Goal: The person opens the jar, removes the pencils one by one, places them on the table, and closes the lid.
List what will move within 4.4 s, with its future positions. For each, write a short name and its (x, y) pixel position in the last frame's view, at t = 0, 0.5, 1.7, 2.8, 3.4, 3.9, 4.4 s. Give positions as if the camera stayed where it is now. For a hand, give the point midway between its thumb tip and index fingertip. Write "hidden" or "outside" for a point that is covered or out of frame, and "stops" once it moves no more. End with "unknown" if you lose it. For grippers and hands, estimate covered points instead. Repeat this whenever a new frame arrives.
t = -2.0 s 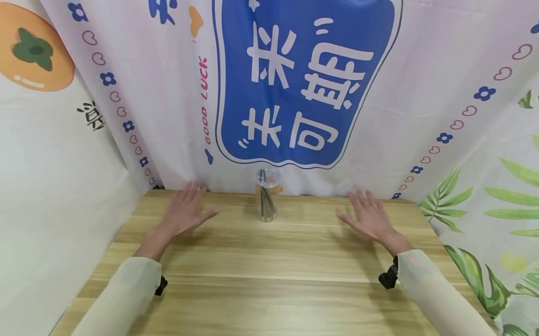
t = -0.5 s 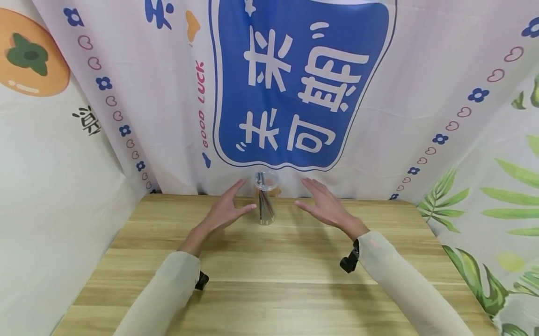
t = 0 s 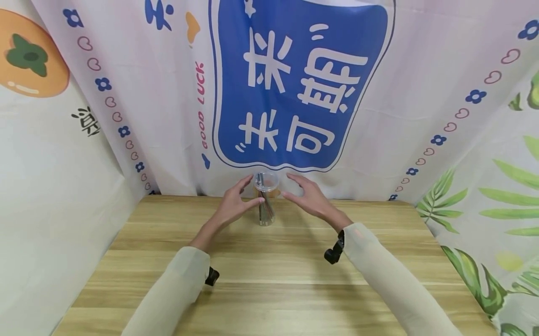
right hand: (278, 183) (267, 180) (262, 181) stops

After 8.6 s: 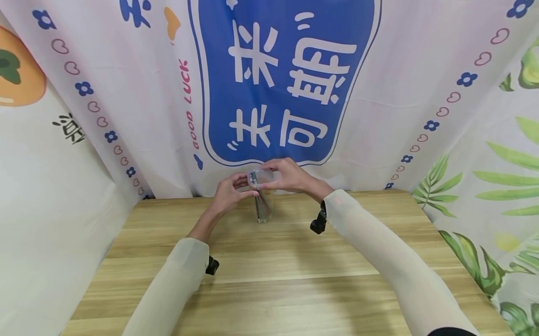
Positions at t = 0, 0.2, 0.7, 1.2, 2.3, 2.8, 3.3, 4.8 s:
clear round plastic jar lid: (260, 178) (260, 178) (260, 179) (261, 178) (261, 178) (260, 178) (262, 175) (285, 203)
right hand: (253, 178) (253, 178) (253, 178) (255, 178) (253, 178) (253, 178) (256, 174) (279, 205)

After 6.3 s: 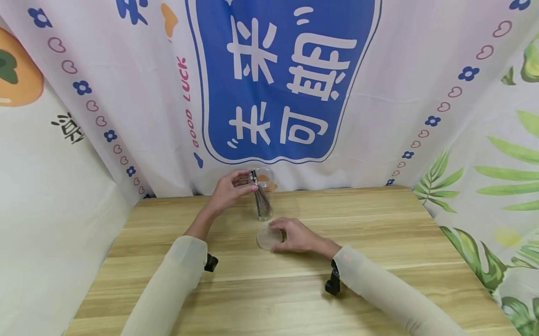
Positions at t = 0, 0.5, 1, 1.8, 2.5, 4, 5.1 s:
right hand: (263, 238) (264, 235) (271, 210) (264, 182) (254, 173) (248, 178) (253, 167)

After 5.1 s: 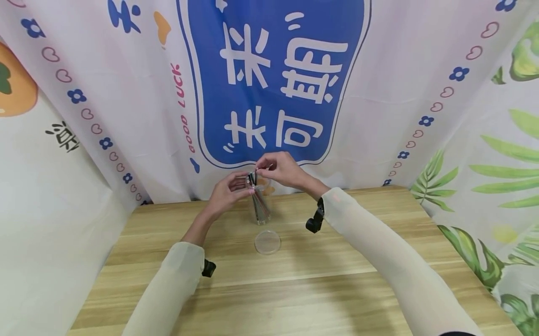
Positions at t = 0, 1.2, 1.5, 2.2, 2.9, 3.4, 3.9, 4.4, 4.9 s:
dark purple pencil: (259, 191) (264, 170) (265, 164) (278, 144) (297, 166) (305, 186) (306, 207) (307, 222) (308, 231)
right hand: (249, 171) (263, 149) (265, 144) (282, 121) (295, 130) (298, 155) (298, 177) (298, 194) (298, 203)

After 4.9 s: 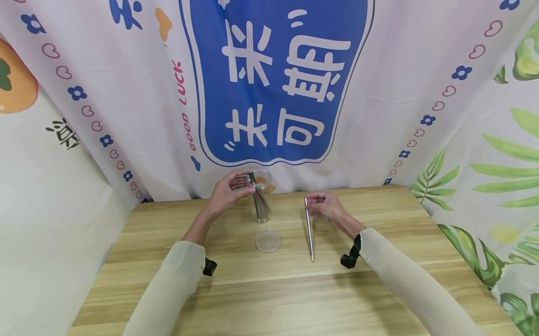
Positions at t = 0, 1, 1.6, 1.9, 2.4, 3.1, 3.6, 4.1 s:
right hand: (299, 202) (295, 211) (294, 213) (294, 214) (292, 203) (275, 175) (260, 173) (252, 176)

